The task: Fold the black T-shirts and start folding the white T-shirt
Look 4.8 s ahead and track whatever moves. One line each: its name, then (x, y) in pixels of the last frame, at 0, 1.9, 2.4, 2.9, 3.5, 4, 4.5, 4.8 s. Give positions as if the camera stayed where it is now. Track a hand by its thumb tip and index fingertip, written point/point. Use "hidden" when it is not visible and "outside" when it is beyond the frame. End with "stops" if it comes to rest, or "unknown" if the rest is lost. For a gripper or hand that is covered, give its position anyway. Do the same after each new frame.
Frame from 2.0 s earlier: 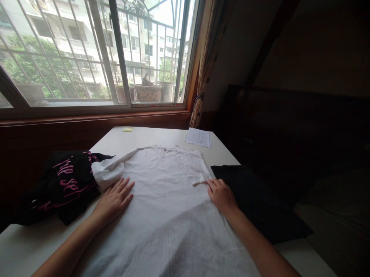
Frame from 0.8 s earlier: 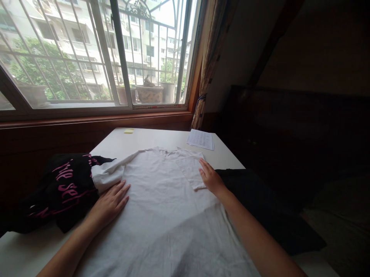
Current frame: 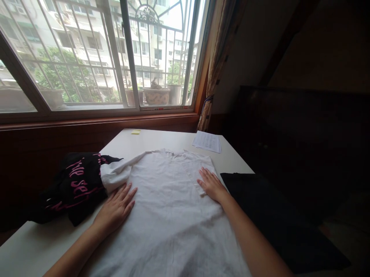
white T-shirt: (169, 215) (169, 226) (165, 232) (164, 230) (165, 228) (166, 228) (175, 226) (175, 225)
right hand: (198, 180)/(200, 171) (204, 191)/(205, 179) (206, 203)/(204, 188) (198, 185)/(199, 174) (201, 187)/(202, 176) (202, 188)/(202, 177) (178, 180)/(175, 175) (162, 183)/(168, 171)

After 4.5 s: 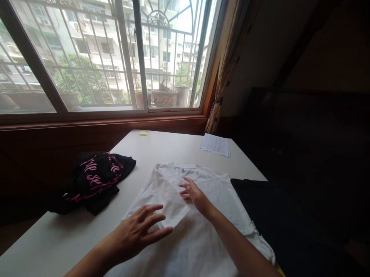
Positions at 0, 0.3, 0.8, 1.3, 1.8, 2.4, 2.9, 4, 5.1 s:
white T-shirt: (182, 231) (182, 230) (180, 231) (177, 228) (176, 224) (174, 224) (173, 224) (172, 227) (176, 228)
left hand: (152, 228)/(170, 227) (130, 227)/(148, 215) (121, 220)/(127, 220) (116, 215)/(119, 215) (114, 217)/(122, 214) (115, 215)/(124, 211) (120, 217)/(129, 209) (124, 230)/(128, 208) (147, 168)/(148, 167)
right hand: (186, 184)/(183, 178) (170, 186)/(176, 174) (160, 179)/(162, 179) (154, 169)/(154, 168) (148, 167)/(149, 162) (148, 170)/(146, 166) (138, 185)/(139, 178) (160, 173)/(159, 165) (197, 174)/(195, 169)

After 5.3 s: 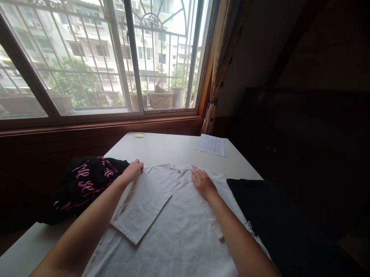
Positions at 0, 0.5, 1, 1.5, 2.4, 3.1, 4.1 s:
left hand: (141, 170)/(143, 171) (157, 181)/(158, 172) (153, 178)/(151, 169) (160, 175)/(160, 166) stops
right hand: (193, 177)/(191, 171) (193, 177)/(191, 171) (190, 178)/(189, 170) (189, 178)/(189, 170) (192, 174)/(193, 167) (192, 208)/(192, 191) (246, 237)/(247, 236)

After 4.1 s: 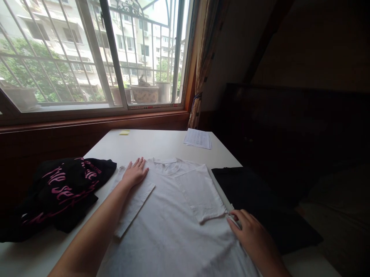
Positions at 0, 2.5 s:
white T-shirt: (162, 227) (173, 222)
right hand: (229, 218)/(230, 217) (269, 240)/(271, 248)

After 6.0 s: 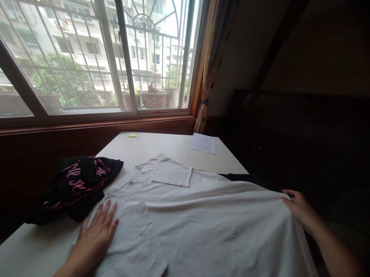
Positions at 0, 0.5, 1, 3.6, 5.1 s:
white T-shirt: (194, 223) (193, 225) (192, 226) (191, 223) (184, 212)
left hand: (114, 221)/(116, 204) (130, 185)/(132, 179) (144, 165)/(141, 165) (139, 167)/(137, 163) (139, 159)/(136, 161)

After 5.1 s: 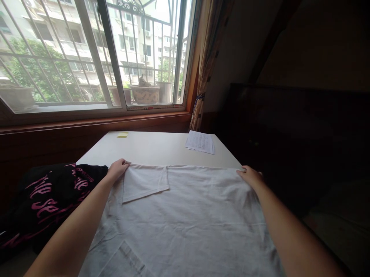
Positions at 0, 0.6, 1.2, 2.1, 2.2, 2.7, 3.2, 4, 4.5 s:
left hand: (129, 164)/(127, 166) (126, 163)/(125, 164) (159, 178)/(159, 169) (153, 173)/(152, 164) (153, 173)/(152, 164) (144, 172)/(142, 163) (129, 170)/(128, 162) (122, 185)/(123, 175) (123, 185)/(123, 175)
right hand: (238, 170)/(240, 168) (234, 165)/(234, 161) (171, 174)/(169, 168) (188, 172)/(194, 164) (188, 172)/(194, 164) unknown

